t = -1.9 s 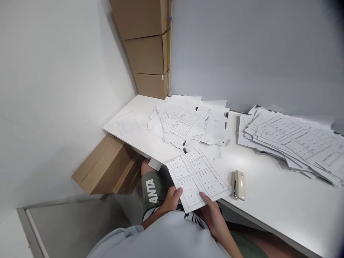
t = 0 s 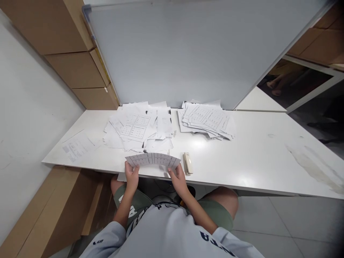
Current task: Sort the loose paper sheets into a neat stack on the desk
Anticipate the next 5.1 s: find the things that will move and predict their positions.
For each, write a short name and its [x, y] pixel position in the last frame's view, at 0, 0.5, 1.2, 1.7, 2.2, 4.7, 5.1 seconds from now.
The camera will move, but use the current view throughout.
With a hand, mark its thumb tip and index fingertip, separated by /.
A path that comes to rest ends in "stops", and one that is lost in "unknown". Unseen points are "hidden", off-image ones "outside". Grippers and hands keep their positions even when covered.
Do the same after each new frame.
grid-printed paper sheets: [153, 159] [154, 164] [210, 190] [219, 200] [227, 199] [209, 123] [210, 122]
grid-printed paper sheets: [134, 128] [134, 128] [134, 128] [134, 128] [134, 128] [143, 133] [148, 136]
left hand: [138, 163]/[134, 159] [137, 164]/[133, 163] [156, 163]/[162, 166] [188, 168]/[189, 158] [192, 171]/[192, 158] [145, 148]/[143, 143] [145, 149]/[147, 148]
right hand: [169, 167]/[169, 161] [173, 167]/[170, 167] [229, 198]/[223, 193] [236, 203]/[229, 197] [244, 204]/[237, 198] [222, 128]/[226, 126] [234, 155]/[240, 151]

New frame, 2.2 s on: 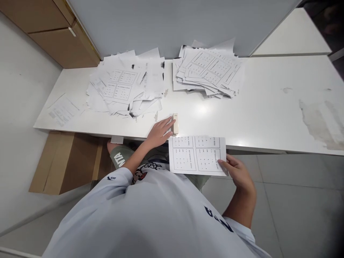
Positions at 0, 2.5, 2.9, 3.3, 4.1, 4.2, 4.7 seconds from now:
grid-printed paper sheets: [197, 155] [204, 74] stops
grid-printed paper sheets: [120, 85] [128, 96] [133, 98] [133, 100] [143, 136] [138, 133] [128, 135]
beige stapler: [175, 125] [168, 130] stops
left hand: [173, 132]/[176, 120] [129, 113]/[127, 107] [128, 113]/[131, 112] [136, 114]/[134, 119] [137, 155]/[141, 157] [124, 154]/[123, 147] [114, 145]/[116, 139]
right hand: [217, 159]/[214, 155] [218, 84]/[223, 81] [223, 115]/[231, 111] [220, 118]/[221, 114] [154, 148]/[148, 146] [148, 141]/[147, 141] [140, 145]/[141, 147]

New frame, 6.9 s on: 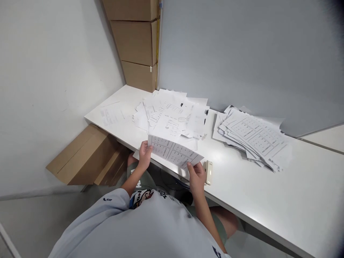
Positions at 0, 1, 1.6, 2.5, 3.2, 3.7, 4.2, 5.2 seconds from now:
grid-printed paper sheets: [175, 152] [210, 201] [250, 222] [253, 216] [248, 204] [251, 203] [250, 205] hidden
beige stapler: [208, 173] [208, 173] [217, 171] [215, 169] [210, 168] [209, 168] [208, 167] [209, 172]
left hand: [153, 145]/[151, 144] [173, 159]/[175, 160] [211, 185]/[220, 173] [208, 179]/[220, 172] [203, 179]/[214, 172] [208, 181]/[215, 172] [207, 180]/[214, 174] [205, 171]/[213, 158]
right hand: [189, 162]/[188, 159] [225, 206]/[223, 201] [254, 226]/[251, 218] [258, 224]/[255, 215] [259, 216]/[256, 211] [259, 210]/[255, 204] [258, 211]/[255, 204] unknown

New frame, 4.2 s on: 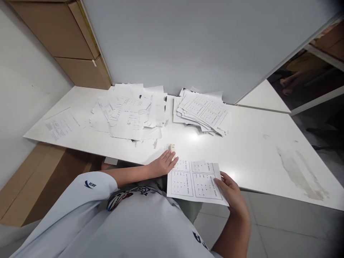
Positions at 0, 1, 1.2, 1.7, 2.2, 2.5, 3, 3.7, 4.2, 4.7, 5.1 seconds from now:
grid-printed paper sheets: [195, 181] hidden hidden [204, 115] stops
handwritten paper sheets: [130, 120] [130, 120] [130, 120] [135, 128] [137, 131] [141, 134] [144, 139] [140, 151] [148, 138] [141, 149] [132, 162]
left hand: [174, 166]/[178, 159] [168, 160]/[171, 145] [128, 131]/[122, 119] [127, 132]/[120, 123] [128, 134]/[125, 126] [127, 136]/[128, 134] [126, 136]/[130, 135] [128, 137]/[130, 131] [127, 137]/[131, 131] [126, 138]/[130, 132] [114, 176]/[121, 167]

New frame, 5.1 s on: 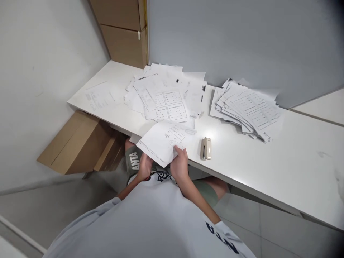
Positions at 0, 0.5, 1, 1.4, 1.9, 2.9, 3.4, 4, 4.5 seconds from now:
handwritten paper sheets: [162, 143] [161, 141] [167, 132] [168, 132] [178, 152] [226, 177] [294, 150] [259, 107] [254, 108]
grid-printed paper sheets: [171, 105] [171, 105] [171, 105] [171, 105] [171, 105] [171, 105] [171, 105] [171, 107] [185, 126]
left hand: [143, 150]/[149, 145] [152, 145]/[153, 141] [148, 128]/[150, 125] [143, 126]/[145, 122] [149, 129]/[147, 137] [206, 156]/[217, 151] [205, 158]/[217, 149] [168, 123]/[165, 109] [171, 136]/[176, 129]
right hand: [175, 147]/[177, 138] [180, 150]/[180, 140] [187, 142]/[193, 138] [183, 139]/[189, 135] [201, 160]/[207, 160] [255, 181]/[255, 177] [319, 167]/[333, 170] [260, 115]/[293, 112] [193, 125]/[191, 123]

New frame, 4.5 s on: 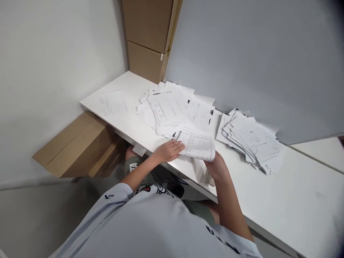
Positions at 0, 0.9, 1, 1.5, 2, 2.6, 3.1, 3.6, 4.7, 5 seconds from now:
grid-printed paper sheets: [195, 145] [188, 146] [186, 145] [183, 145] [185, 147] [216, 202] [234, 204] [236, 205] [263, 146] [263, 146]
beige stapler: [210, 179] [210, 179] [210, 179] [210, 179] [210, 179] [210, 179] [217, 168] [212, 166] [210, 171] [210, 171]
left hand: [180, 152]/[186, 147] [168, 137]/[165, 134] [167, 136]/[165, 133] [167, 139]/[165, 134] [169, 143]/[167, 143] [193, 167]/[195, 161] [219, 181]/[227, 171] [213, 179]/[220, 172] [191, 146]/[193, 136] [171, 124]/[168, 114]
right hand: [205, 147]/[202, 143] [201, 167]/[210, 157] [198, 164]/[208, 155] [196, 158]/[194, 155] [200, 160]/[197, 157] [229, 214]/[225, 208] [242, 216]/[239, 209] [244, 216]/[239, 209] unknown

